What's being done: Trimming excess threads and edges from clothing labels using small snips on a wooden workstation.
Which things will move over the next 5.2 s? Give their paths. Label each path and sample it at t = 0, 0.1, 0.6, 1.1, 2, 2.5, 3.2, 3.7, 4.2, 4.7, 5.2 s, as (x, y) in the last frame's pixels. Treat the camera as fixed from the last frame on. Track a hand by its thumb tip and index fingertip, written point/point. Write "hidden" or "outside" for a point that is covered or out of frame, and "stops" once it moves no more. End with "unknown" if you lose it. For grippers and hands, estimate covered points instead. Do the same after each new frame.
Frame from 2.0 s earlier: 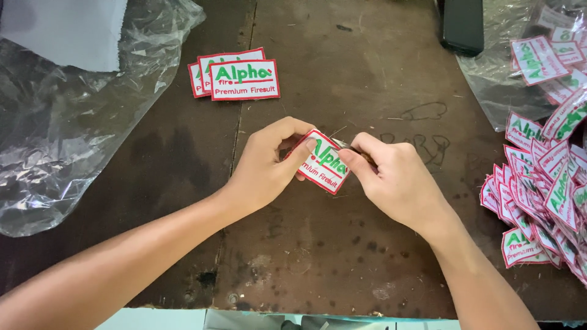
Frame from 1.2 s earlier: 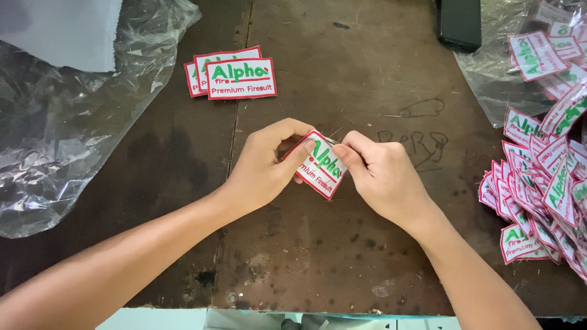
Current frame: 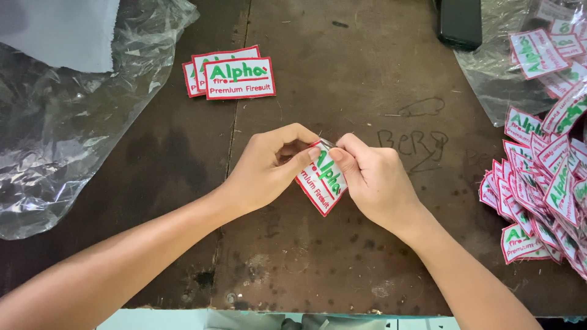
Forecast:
white Alpha label with red border: (321, 176) (321, 176) (321, 175) (319, 176) (319, 177) (318, 176) (314, 175) (315, 177) (317, 180) (319, 172) (328, 155)
yellow-handled thread snips: (338, 150) (337, 150) (338, 150) (338, 151) (338, 150) (338, 150) (355, 148) (341, 149) (340, 153) (350, 141) (384, 140)
left hand: (317, 150)/(324, 146) (318, 152)/(325, 146) (317, 150)/(326, 141) (315, 149)/(324, 141) (314, 149)/(324, 140) (313, 149)/(323, 140) (312, 145)/(320, 141) (313, 148)/(318, 146) (314, 149)/(318, 148) (307, 141)/(314, 138) (303, 134)/(310, 128)
right hand: (335, 149)/(343, 169) (337, 148)/(342, 170) (336, 146)/(339, 169) (336, 146)/(340, 172) (335, 145)/(339, 172) (335, 147)/(338, 172) (341, 144)/(344, 145) (330, 151)/(332, 163) (329, 152)/(335, 169) (344, 140)/(339, 159) (350, 142)/(347, 151)

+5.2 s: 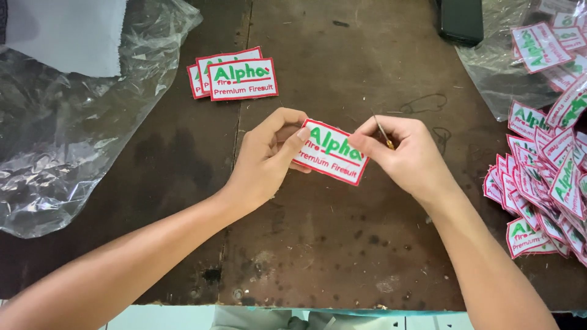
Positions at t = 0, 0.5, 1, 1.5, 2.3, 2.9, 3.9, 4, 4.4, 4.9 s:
white Alpha label with red border: (330, 152) (328, 159) (329, 148) (328, 141) (355, 106) (325, 110) stops
yellow-handled thread snips: (385, 136) (381, 138) (384, 131) (408, 121) (418, 114) (435, 117) (397, 138) (393, 137) (378, 126) (375, 125)
left hand: (305, 132)/(312, 126) (330, 187)/(328, 126) (325, 164)/(319, 143) (320, 152)/(314, 141) (322, 153)/(320, 135) (305, 129)/(302, 130) stops
right hand: (352, 139)/(349, 147) (344, 138)/(345, 146) (337, 149)/(346, 133) (372, 115)/(358, 106) (386, 101)/(380, 107) (413, 92)/(397, 118) (393, 107)/(375, 124) (387, 110)/(372, 126) (378, 112)/(365, 125) (378, 109)/(367, 135)

